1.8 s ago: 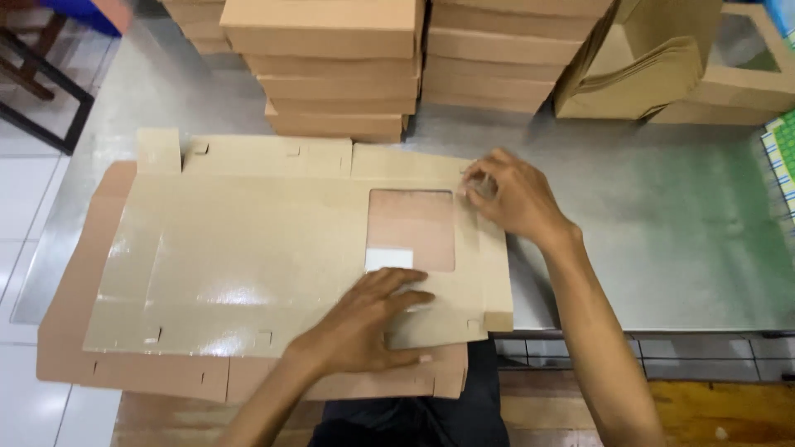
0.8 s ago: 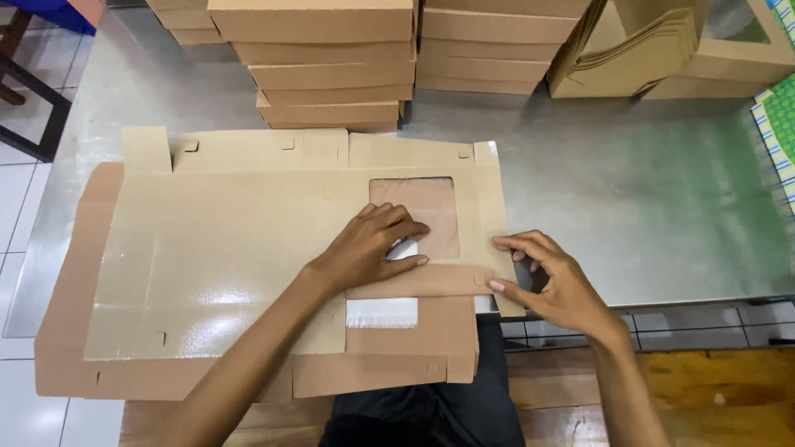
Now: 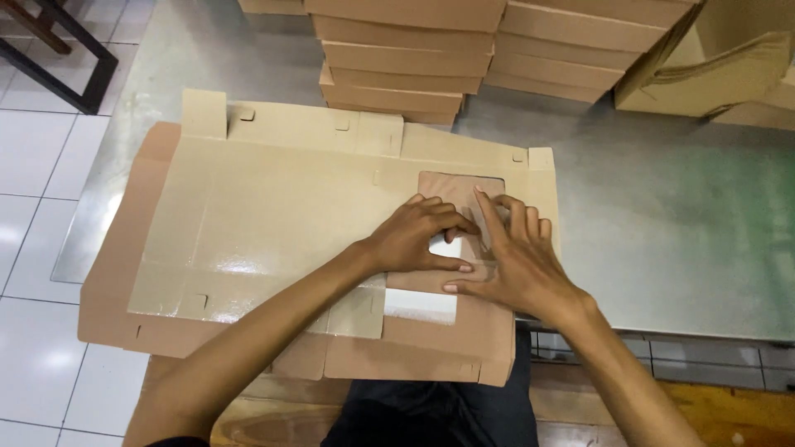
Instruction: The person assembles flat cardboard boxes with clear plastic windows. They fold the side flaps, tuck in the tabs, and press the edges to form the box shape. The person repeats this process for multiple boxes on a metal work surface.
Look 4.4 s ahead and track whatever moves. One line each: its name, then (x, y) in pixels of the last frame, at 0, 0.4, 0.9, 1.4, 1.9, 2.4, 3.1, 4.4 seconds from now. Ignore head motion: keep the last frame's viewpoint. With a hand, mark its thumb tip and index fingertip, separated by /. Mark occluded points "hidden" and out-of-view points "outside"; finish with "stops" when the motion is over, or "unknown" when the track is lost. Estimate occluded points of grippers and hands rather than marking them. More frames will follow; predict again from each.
left hand: (464, 272)/(468, 238) (449, 264)/(454, 243) (464, 271)/(465, 237) (472, 269)/(476, 239) (472, 269)/(474, 239) (468, 269)/(464, 243) (445, 334)/(465, 327) (500, 259)/(484, 181)
right hand: (453, 298)/(477, 193) (396, 294)/(442, 182) (419, 295)/(469, 189) (505, 296)/(549, 182) (526, 300)/(555, 197) (440, 297)/(475, 192) (513, 183)/(505, 145) (476, 192)/(480, 198)

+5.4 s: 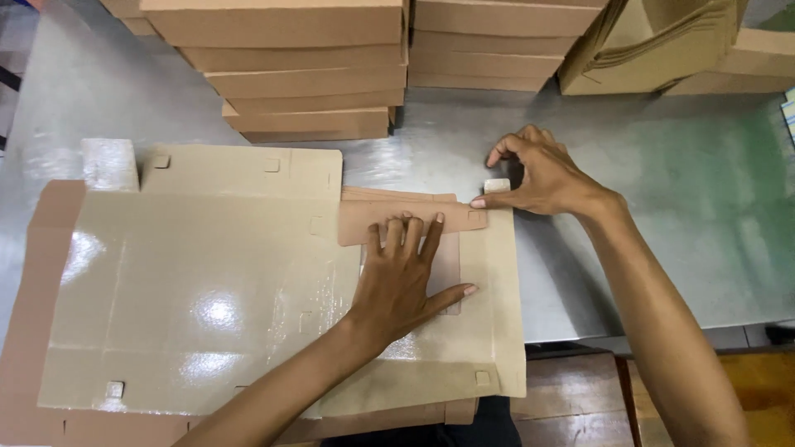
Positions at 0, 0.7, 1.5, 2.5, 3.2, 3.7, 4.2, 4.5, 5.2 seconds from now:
flat cardboard box blank with clear window: (288, 276) (287, 278) (283, 281) (285, 285) (284, 284) (283, 283) (287, 288) (261, 284) (260, 290)
left hand: (470, 292)/(436, 223) (476, 312)/(438, 222) (472, 310)/(438, 230) (473, 310)/(438, 226) (473, 309)/(437, 226) (422, 269)/(431, 219) (389, 183)/(375, 194) (390, 174)/(318, 190) (364, 442)/(383, 402)
right hand: (482, 209)/(493, 170) (401, 210)/(417, 173) (372, 206)/(390, 166) (469, 210)/(497, 141) (383, 211)/(418, 136) (381, 196)/(395, 146) (416, 398)/(412, 397) (412, 393)/(415, 384) (484, 181)/(444, 196)

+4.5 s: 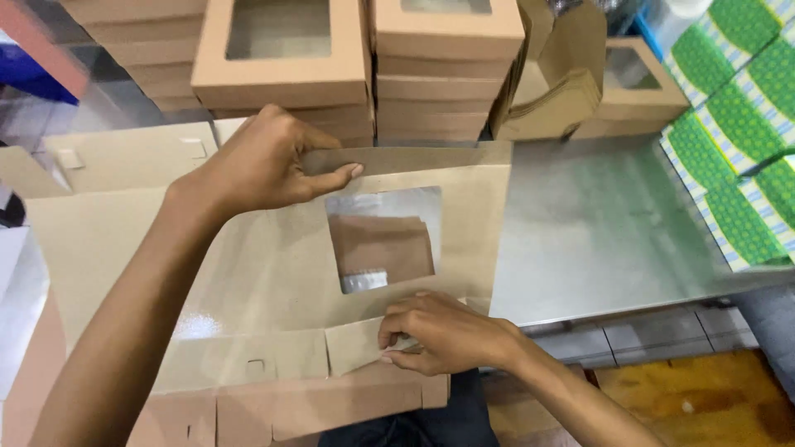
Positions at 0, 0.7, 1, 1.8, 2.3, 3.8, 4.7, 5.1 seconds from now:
flat cardboard box blank with clear window: (267, 255) (262, 277) (279, 304) (276, 309) (274, 309) (264, 311) (283, 315) (275, 315)
left hand: (357, 168)/(309, 180) (344, 325)/(357, 306) (381, 382)/(390, 356) (374, 260)/(394, 199) (388, 282)/(409, 252) (421, 287)/(407, 252) (420, 288)/(409, 254) (439, 354)/(418, 273)
right hand: (387, 353)/(390, 350) (439, 199)/(410, 215) (459, 167)/(431, 181) (420, 227)/(429, 214) (456, 218)/(451, 216) (357, 234)/(369, 221) (434, 230)/(443, 220) (461, 228)/(470, 218)

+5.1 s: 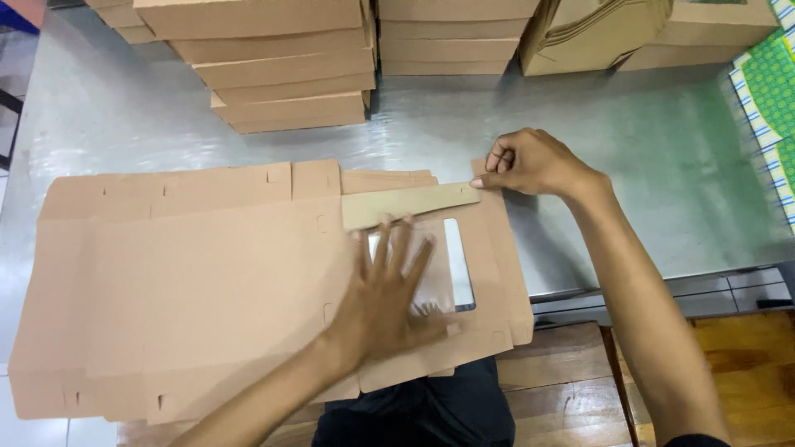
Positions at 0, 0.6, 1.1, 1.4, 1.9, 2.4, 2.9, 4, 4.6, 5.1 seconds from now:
flat cardboard box blank with clear window: (276, 283) (263, 274) (262, 276) (271, 273) (271, 266) (269, 265) (252, 257) (251, 257) (251, 270) (250, 265)
left hand: (452, 329)/(430, 239) (411, 325)/(415, 317) (404, 322)/(412, 321) (422, 353)/(421, 348) (404, 279)/(407, 260) (409, 281)/(412, 243) (397, 263)/(395, 225) (392, 265)/(379, 235) (398, 265)/(393, 224) (397, 264)/(394, 222)
right hand: (482, 186)/(493, 174) (447, 249)/(436, 224) (476, 264)/(468, 259) (479, 345)/(465, 315) (463, 287)/(461, 262) (483, 298)/(480, 241) (462, 277)/(459, 238) (330, 295)/(373, 202) (422, 292)/(438, 211) (469, 279)/(485, 216)

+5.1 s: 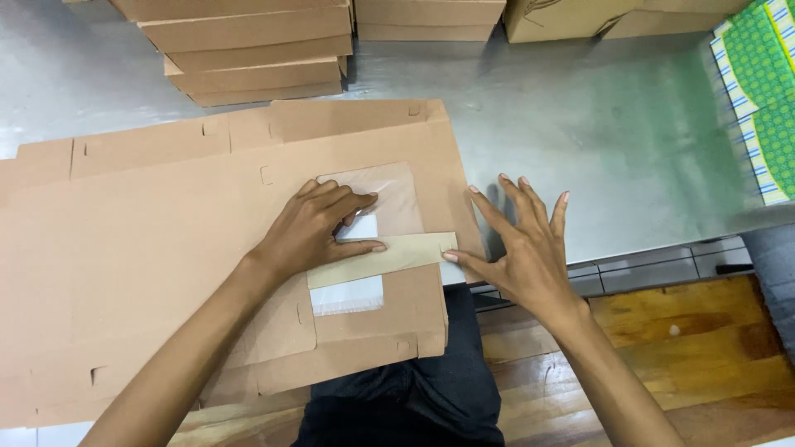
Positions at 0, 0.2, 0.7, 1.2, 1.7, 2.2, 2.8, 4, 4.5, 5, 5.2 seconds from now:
flat cardboard box blank with clear window: (217, 255) (221, 254) (218, 259) (216, 259) (215, 253) (227, 260) (224, 274) (180, 172) (272, 215) (267, 232) (267, 233)
left hand: (379, 247)/(374, 203) (378, 246)/(376, 201) (383, 247)/(375, 205) (382, 248)/(381, 201) (380, 248)/(371, 206) (361, 299)/(382, 285) (309, 305)/(389, 301) outside (355, 111)/(391, 63) (422, 180)/(406, 137) (424, 184)/(406, 141)
right hand: (453, 261)/(469, 195) (455, 260)/(467, 194) (457, 260)/(491, 178) (440, 260)/(448, 175) (386, 270)/(382, 174) (441, 302)/(425, 236) (471, 219)/(466, 171) (457, 214)/(458, 205) (459, 243)/(515, 179) (440, 286)/(435, 260) (440, 294)/(431, 266)

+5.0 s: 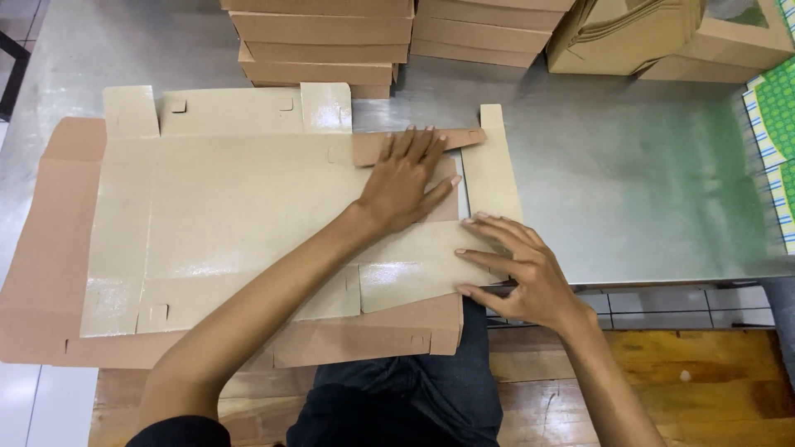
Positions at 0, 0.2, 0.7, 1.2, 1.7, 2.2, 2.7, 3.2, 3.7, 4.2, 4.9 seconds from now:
flat cardboard box blank with clear window: (304, 211) (304, 211) (306, 211) (304, 213) (307, 200) (323, 202) (330, 198) (358, 196) (357, 187) (362, 188) (361, 196)
left hand: (454, 183)/(443, 142) (456, 186)/(443, 145) (460, 189)/(444, 145) (437, 245)/(444, 141) (429, 234)/(438, 197) (359, 325)/(379, 221) (355, 299)/(382, 241) (378, 219)/(381, 215) (384, 224)/(387, 211) stops
right hand: (460, 283)/(458, 258) (459, 291)/(454, 262) (460, 257)/(456, 252) (478, 246)/(472, 216) (492, 260)/(494, 246) (512, 284)/(508, 256) (411, 267)/(395, 212) (431, 258)/(424, 205) (406, 251)/(418, 194) (358, 252)/(383, 162) (406, 251)/(435, 163)

